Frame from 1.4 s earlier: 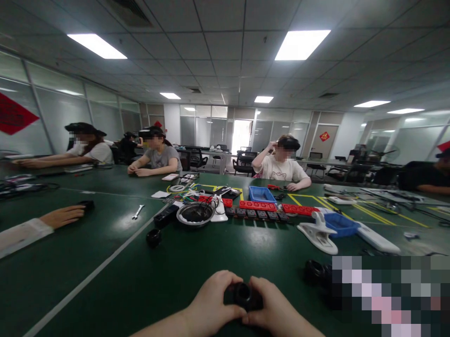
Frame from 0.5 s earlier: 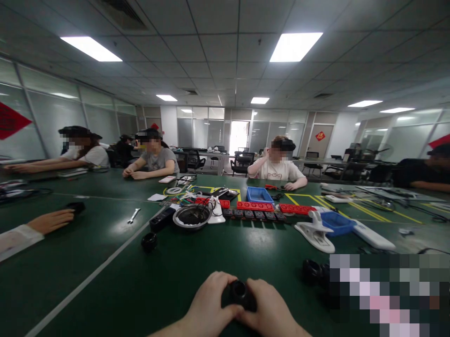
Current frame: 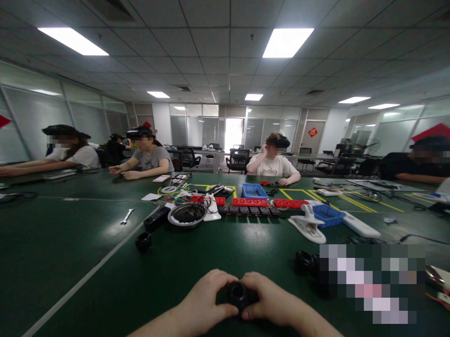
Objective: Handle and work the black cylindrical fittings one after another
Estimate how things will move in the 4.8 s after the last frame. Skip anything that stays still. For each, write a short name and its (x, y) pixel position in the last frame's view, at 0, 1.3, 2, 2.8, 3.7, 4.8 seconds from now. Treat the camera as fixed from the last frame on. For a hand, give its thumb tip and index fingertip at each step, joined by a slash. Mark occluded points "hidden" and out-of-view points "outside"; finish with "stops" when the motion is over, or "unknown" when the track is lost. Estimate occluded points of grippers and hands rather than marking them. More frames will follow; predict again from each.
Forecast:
left hand: (234, 314)/(241, 289) (236, 306)/(237, 286) (235, 306)/(236, 286) (235, 302)/(234, 283) (233, 304)/(238, 279) (236, 317)/(239, 290)
right hand: (247, 325)/(240, 300) (233, 320)/(239, 294) (232, 320)/(240, 295) (233, 308)/(239, 291) (236, 317)/(231, 285) (247, 315)/(242, 300)

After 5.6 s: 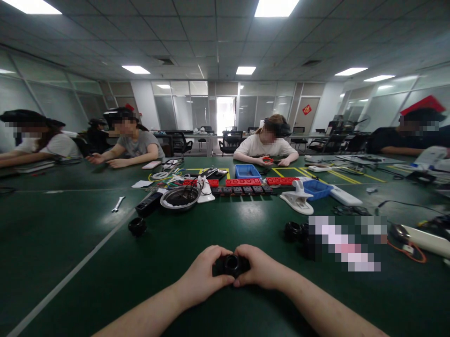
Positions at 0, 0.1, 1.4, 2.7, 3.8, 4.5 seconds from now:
left hand: (231, 280)/(234, 261) (231, 276)/(231, 259) (229, 268)/(231, 252) (230, 266)/(230, 249) (227, 276)/(234, 257) (227, 256)/(225, 240)
right hand: (235, 288)/(236, 268) (229, 283)/(236, 266) (239, 283)/(225, 255) (225, 276)/(233, 257) (235, 285)/(232, 268) (225, 276)/(235, 253)

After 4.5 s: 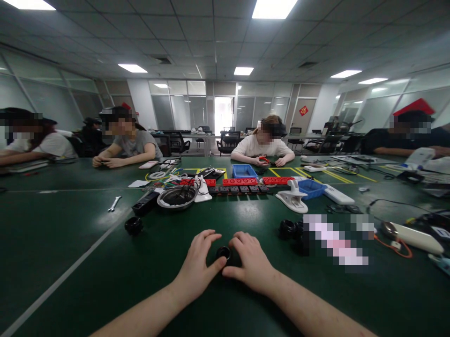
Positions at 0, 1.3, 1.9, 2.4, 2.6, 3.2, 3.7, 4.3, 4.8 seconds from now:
black cylindrical fitting body: (223, 255) (215, 251) (212, 245) (213, 242) (211, 241) (184, 237) (162, 229) (155, 229) (150, 229)
black fitting ring nut: (228, 257) (235, 244) (231, 248) (231, 248) (231, 248) (231, 248) (231, 248) (234, 247) (236, 250)
left hand: (223, 254)/(221, 238) (220, 260)/(214, 251) (218, 253)/(207, 228) (223, 256)/(220, 233) (216, 250)/(215, 237) (189, 240)/(183, 235) (162, 226)/(162, 222) (173, 214)/(172, 208) (247, 271)/(246, 241)
right hand: (221, 273)/(230, 251) (234, 251)/(233, 233) (239, 239)/(236, 245) (240, 239)/(242, 221) (242, 238)/(242, 221) (238, 244)/(235, 227) (238, 244)/(233, 232) (232, 244)/(231, 238) (256, 225)/(247, 218)

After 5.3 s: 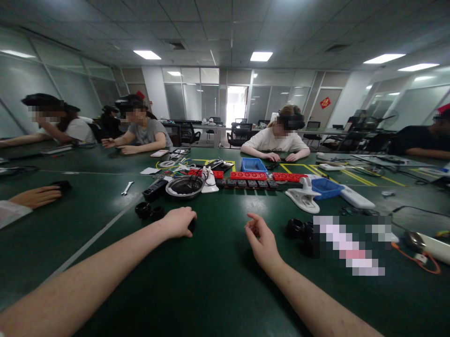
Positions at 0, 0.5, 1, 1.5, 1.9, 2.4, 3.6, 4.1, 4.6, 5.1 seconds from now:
black fitting ring nut: (192, 225) (157, 194) (153, 203) (156, 206) (154, 207) (154, 208) hidden hidden hidden hidden
left hand: (196, 228)/(196, 220) (164, 199)/(161, 186) (161, 208)/(161, 199) (161, 213)/(164, 201) (159, 212)/(161, 203) (157, 212)/(163, 205) (247, 271)/(235, 262) (228, 236)/(219, 238) (208, 204)/(236, 215) (227, 218)/(241, 219)
right hand: (248, 227)/(247, 216) (245, 227)/(245, 219) (244, 229)/(243, 222) (242, 230)/(242, 223) (242, 231)/(241, 225) (241, 232)/(240, 228) (215, 252)/(204, 259) (210, 266)/(211, 239) (208, 273)/(210, 232) (245, 237)/(243, 220)

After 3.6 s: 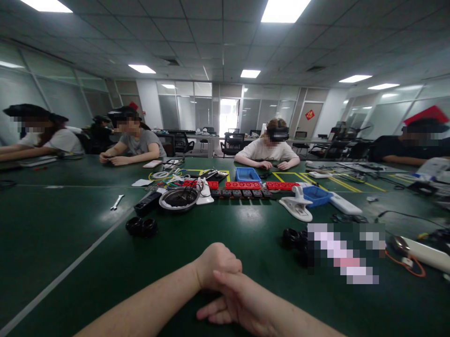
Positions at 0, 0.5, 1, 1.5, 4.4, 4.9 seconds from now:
left hand: (246, 288)/(233, 279) (226, 252)/(216, 254) (205, 218)/(234, 229) (224, 232)/(238, 232) unknown
right hand: (213, 270)/(201, 278) (209, 286)/(208, 255) (206, 294)/(207, 248) (243, 251)/(240, 232) (203, 320)/(204, 285) (245, 253)/(247, 257)

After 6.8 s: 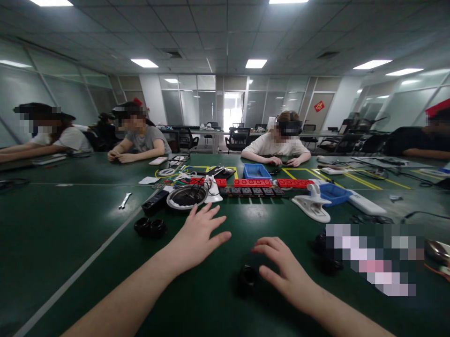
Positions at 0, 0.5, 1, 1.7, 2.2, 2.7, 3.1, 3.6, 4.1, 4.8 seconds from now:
black cylindrical fitting: (247, 278) (247, 278) (247, 278) (246, 273) (248, 283) (249, 282) (250, 291) (250, 282) (248, 279) (249, 282)
left hand: (229, 232)/(227, 223) (227, 244)/(232, 238) (249, 308)/(248, 258) (245, 292)/(243, 268) (247, 306)/(250, 275) (246, 305)/(246, 277) (247, 317)/(250, 284) (250, 312)/(252, 268) (248, 299)/(247, 271) (252, 305)/(247, 275)
right hand: (257, 271)/(252, 255) (260, 258)/(256, 242) (260, 301)/(247, 267) (244, 294)/(250, 274) (257, 309)/(249, 286) (247, 319)/(246, 280) (254, 319)/(256, 292) (258, 318)/(245, 282) (243, 306)/(254, 283) (248, 309)/(254, 284)

